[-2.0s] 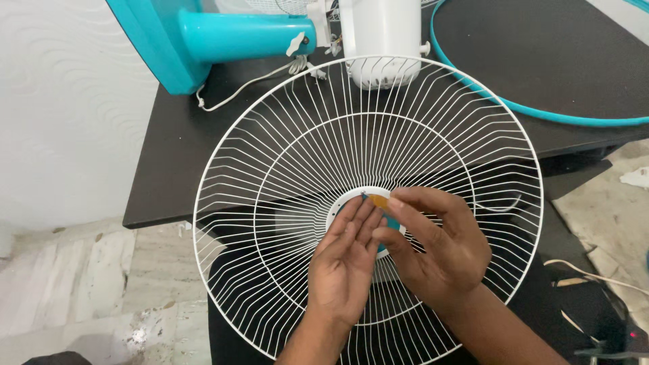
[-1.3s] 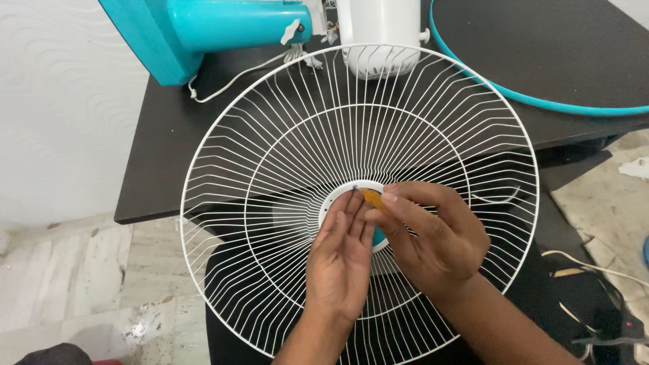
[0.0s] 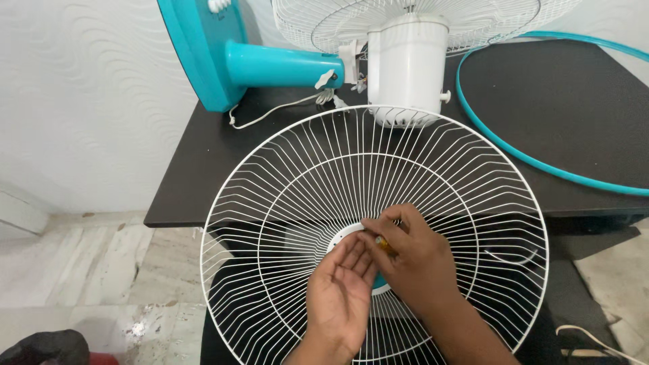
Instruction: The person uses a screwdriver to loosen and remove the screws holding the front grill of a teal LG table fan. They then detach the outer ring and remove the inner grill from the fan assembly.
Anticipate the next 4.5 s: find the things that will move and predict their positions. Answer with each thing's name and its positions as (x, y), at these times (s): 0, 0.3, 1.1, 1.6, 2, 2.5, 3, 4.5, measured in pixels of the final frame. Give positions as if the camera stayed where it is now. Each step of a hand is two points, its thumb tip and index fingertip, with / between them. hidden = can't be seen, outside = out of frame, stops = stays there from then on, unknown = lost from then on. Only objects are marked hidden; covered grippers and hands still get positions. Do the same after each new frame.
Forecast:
yellow-handled screwdriver: (383, 244) (382, 250) (403, 263) (378, 294) (387, 309) (397, 310) (397, 304) (438, 317)
left hand: (337, 244)/(363, 232) (332, 247)/(365, 232) (330, 249)/(376, 240) (333, 256)/(384, 245) (336, 261)/(390, 257) (349, 263)/(407, 262) (352, 266)/(397, 263) (386, 280)/(401, 270)
right hand: (363, 240)/(367, 223) (369, 239)/(370, 227) (373, 256)/(381, 247) (363, 293)/(370, 277) (366, 305)/(371, 290) (379, 316)/(386, 295) (377, 302)/(384, 293) (431, 318)/(437, 297)

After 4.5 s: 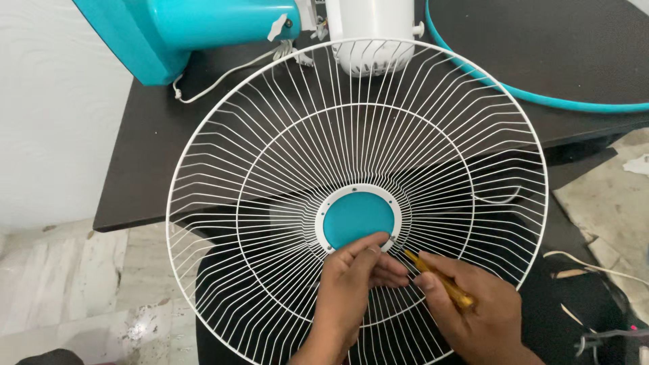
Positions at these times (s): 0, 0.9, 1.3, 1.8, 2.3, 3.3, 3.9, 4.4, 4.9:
left hand: (374, 245)/(389, 233) (362, 244)/(387, 236) (348, 233)/(389, 239) (348, 234)/(386, 238) (346, 235)/(385, 234) (357, 253)/(389, 243) (346, 240)/(386, 243) (346, 243)/(385, 245) (347, 241)/(388, 237)
right hand: (425, 277)/(428, 255) (428, 268)/(432, 250) (406, 272)/(415, 251) (419, 280)/(429, 260) (403, 282)/(406, 264) (422, 267)/(435, 252) (420, 272)/(433, 258) (420, 282)/(426, 266) (422, 277)/(428, 266)

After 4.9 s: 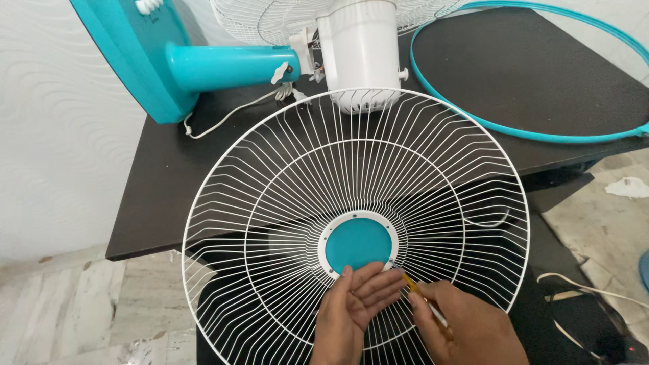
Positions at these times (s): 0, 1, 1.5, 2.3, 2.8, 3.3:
yellow-handled screwdriver: (425, 301) (463, 305) (408, 269) (402, 273) (422, 274) (455, 293)
left hand: (343, 266)/(381, 261) (341, 266)/(387, 274) (375, 303)/(402, 293) (375, 301)/(404, 295) (376, 285)/(392, 277) (373, 268)/(388, 267)
right hand: (415, 300)/(421, 289) (434, 296)/(444, 289) (388, 267)/(402, 260) (390, 270)/(401, 262) (399, 267)/(406, 256) (447, 265)/(431, 264)

